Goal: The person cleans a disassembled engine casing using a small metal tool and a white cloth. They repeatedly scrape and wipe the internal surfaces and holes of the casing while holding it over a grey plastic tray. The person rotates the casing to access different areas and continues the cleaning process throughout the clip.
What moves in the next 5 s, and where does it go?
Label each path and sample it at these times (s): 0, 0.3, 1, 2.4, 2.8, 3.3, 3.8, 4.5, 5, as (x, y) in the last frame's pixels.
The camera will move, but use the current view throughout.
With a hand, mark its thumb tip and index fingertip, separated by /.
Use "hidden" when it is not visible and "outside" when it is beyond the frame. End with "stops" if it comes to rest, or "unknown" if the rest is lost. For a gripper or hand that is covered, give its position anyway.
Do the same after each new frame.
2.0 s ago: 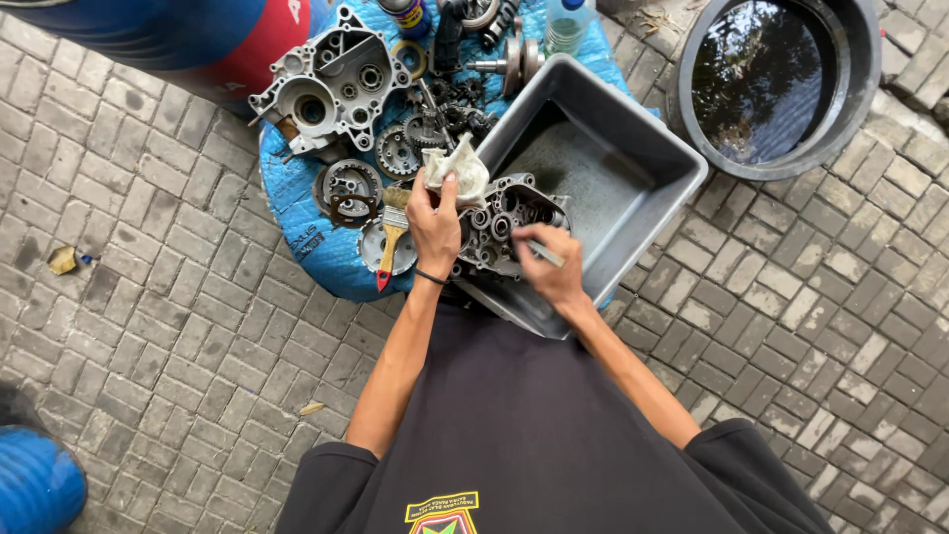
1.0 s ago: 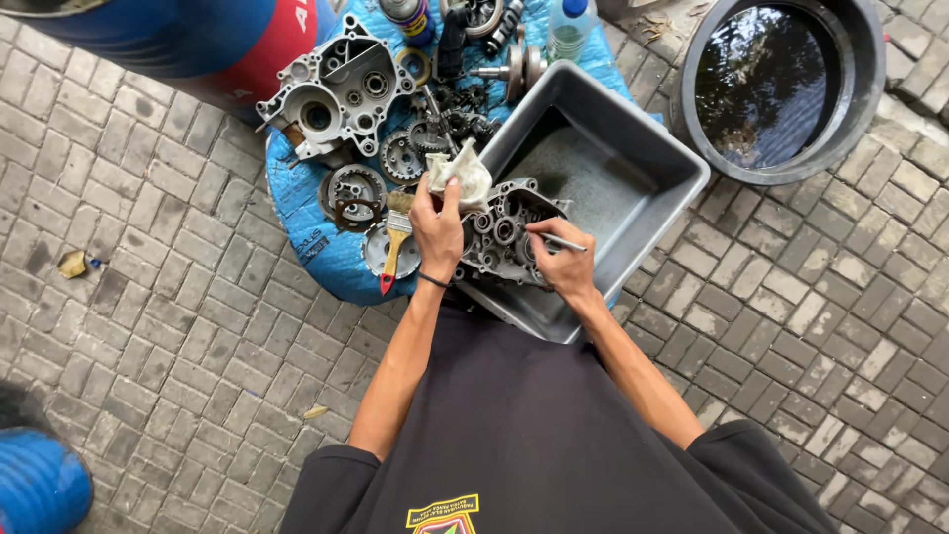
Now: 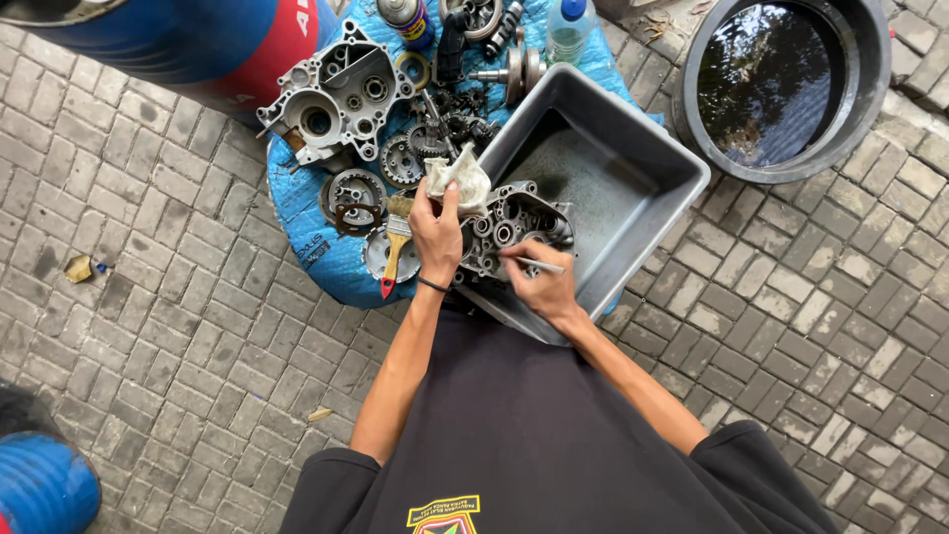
thin metal scraping tool: (535, 263) (535, 270) (537, 256) (546, 267) (549, 270) (547, 265) (557, 231) (527, 218) (532, 206)
right hand: (502, 259)/(498, 254) (507, 261)/(499, 256) (509, 234)/(498, 244) (520, 250)/(508, 258) (522, 253)/(513, 260) (520, 248)/(508, 259) (524, 227)/(518, 229) (498, 211)/(496, 217) (496, 208)/(497, 208)

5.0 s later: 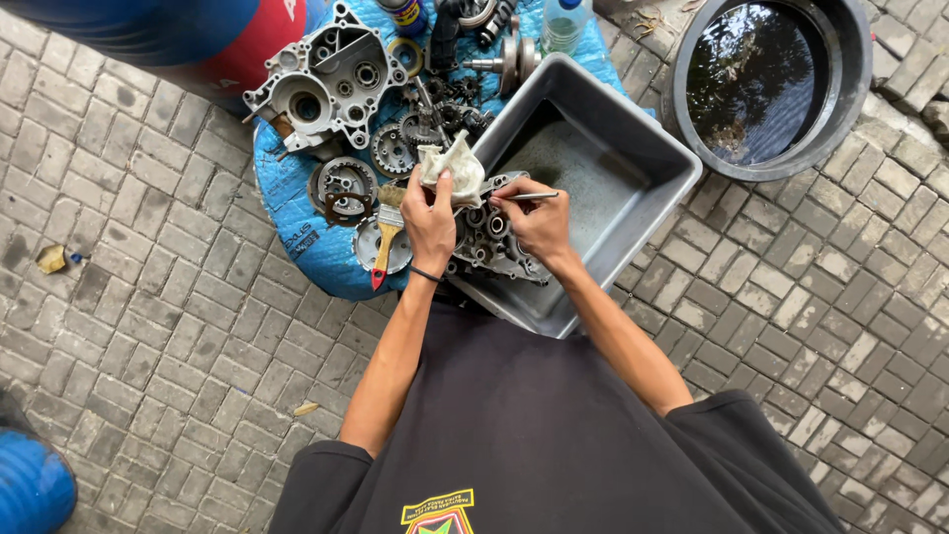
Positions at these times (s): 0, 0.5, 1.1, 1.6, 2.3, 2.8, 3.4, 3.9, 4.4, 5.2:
grey metal engine casing half: (497, 225) (495, 225) (493, 229) (494, 225) (495, 223) (491, 225) (492, 230) (508, 222) (475, 245) (468, 242)
white cloth: (452, 168) (452, 167) (441, 173) (445, 172) (436, 226) (446, 300) (465, 292) (469, 238) (439, 223) (428, 255)
thin metal scraping tool: (526, 196) (519, 201) (526, 223) (526, 232) (566, 220) (546, 199) (558, 229) (579, 246) (537, 280) (535, 281)
left hand: (443, 172)/(430, 160) (441, 174)/(435, 164) (433, 176)/(426, 163) (444, 171)/(428, 161) (425, 206)/(427, 223) (470, 281)/(449, 281) (479, 262)/(449, 263) (490, 226)/(462, 228) (465, 228)/(429, 229) (468, 263)/(427, 275)
right hand: (490, 197)/(491, 197) (485, 204)/(485, 202) (493, 204)/(491, 206) (496, 211)/(493, 212) (540, 209)/(552, 196) (534, 203)/(532, 202) (542, 230)/(553, 230) (558, 242)/(572, 248) (517, 281)/(526, 294) (510, 278)/(514, 286)

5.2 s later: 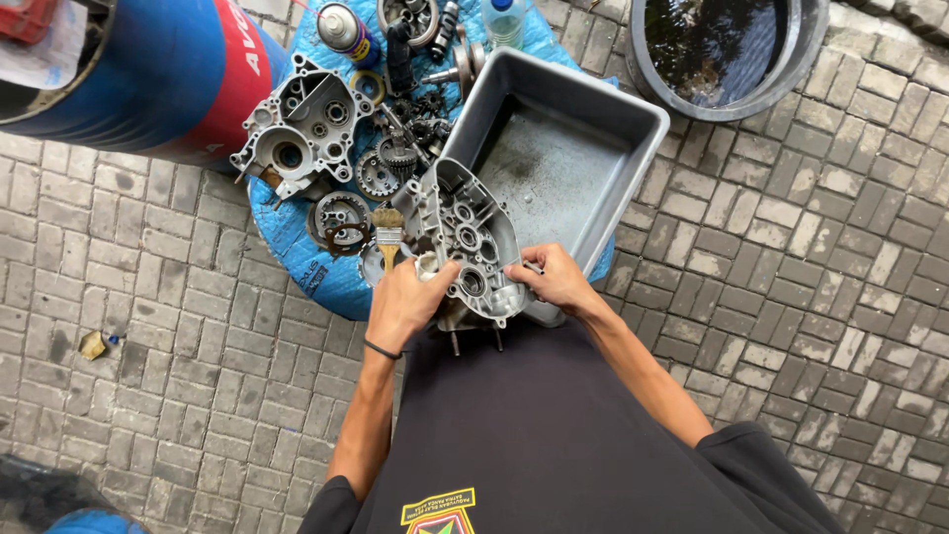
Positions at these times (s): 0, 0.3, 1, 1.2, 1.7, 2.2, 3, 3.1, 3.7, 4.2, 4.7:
grey metal engine casing half: (461, 245) (439, 240) (435, 242) (434, 242) (436, 241) (435, 243) (436, 241) (435, 241) (436, 241) (434, 242) (443, 215)
white cloth: (427, 266) (399, 260) (402, 262) (402, 262) (405, 261) (403, 263) (403, 264) (403, 264) (403, 264) (398, 261) (393, 244)
thin metal scraping tool: (531, 267) (514, 258) (505, 207) (487, 204) (478, 204) (481, 210) (477, 224) (478, 223) (491, 199) (505, 215) (510, 208)
left hand: (463, 264)/(431, 283) (432, 261)/(407, 283) (430, 257)/(403, 285) (432, 255)/(406, 284) (434, 252)/(408, 282) (434, 258)/(407, 285) (435, 258)/(409, 284) (434, 257)/(407, 285) (433, 259)/(406, 287) (422, 259)/(397, 293) (427, 247)/(412, 250)
right hand: (508, 269)/(513, 276) (484, 243)/(490, 272) (469, 206)/(468, 204) (457, 208)/(463, 211) (459, 203)/(464, 206) (462, 208)/(460, 210) (466, 219)/(457, 226) (466, 219)/(455, 227) (466, 201)/(465, 205) (490, 205)/(480, 206) (492, 198)/(501, 214)

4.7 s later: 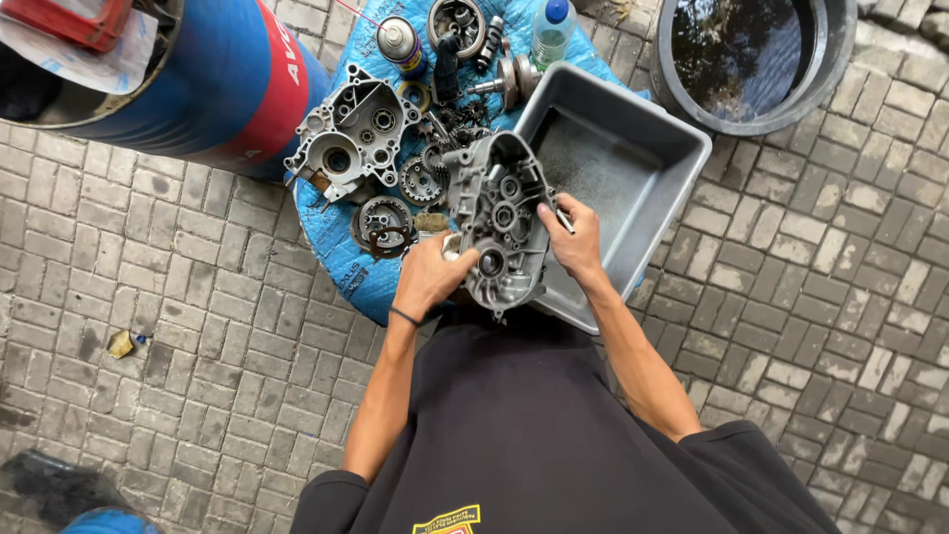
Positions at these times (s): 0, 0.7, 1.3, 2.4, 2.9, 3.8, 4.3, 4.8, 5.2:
grey metal engine casing half: (498, 220) (519, 205) stops
white cloth: (452, 246) (464, 215) stops
thin metal scraping tool: (560, 215) (587, 218) (613, 184) (557, 214) (546, 236) (544, 241) (584, 199) (566, 231) (564, 233)
left hand: (488, 250)/(468, 253) (476, 217)/(478, 206) (485, 207)/(480, 211) (485, 205)/(481, 219) (485, 203)/(482, 215) stops
right hand: (542, 206)/(551, 221) (565, 206)/(575, 213) (615, 179)/(613, 162) (547, 229)/(545, 221) (531, 245)/(527, 243) (533, 249)/(529, 250) (562, 189)/(555, 191) (545, 231)/(544, 236) (540, 230)/(538, 231)

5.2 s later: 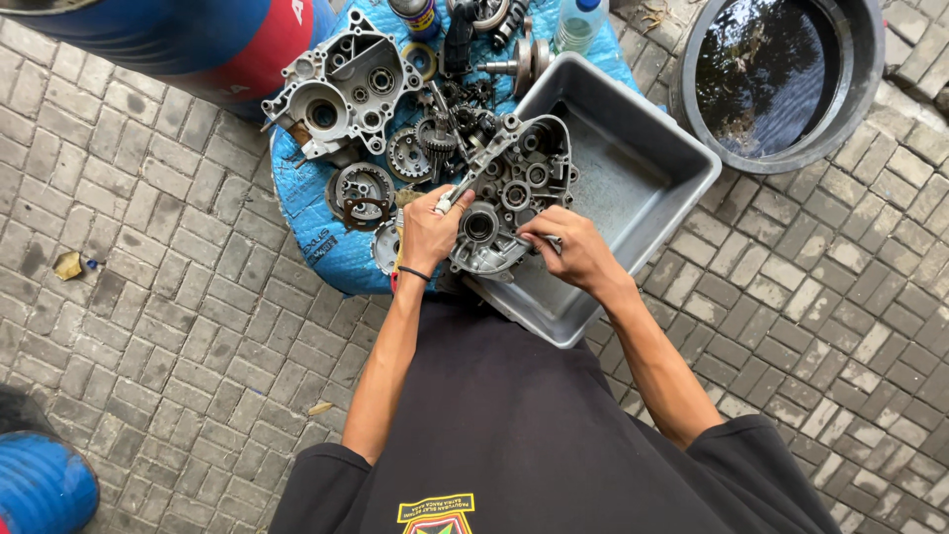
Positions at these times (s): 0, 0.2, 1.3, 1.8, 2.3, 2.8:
thin metal scraping tool: (546, 239) (540, 241) (539, 232) (537, 229) (543, 238) (569, 219)
right hand: (522, 231)/(520, 231) (519, 234)/(519, 236) (512, 224)/(506, 225) (514, 224)/(506, 227) (524, 242)/(522, 245) (545, 213)/(540, 213)

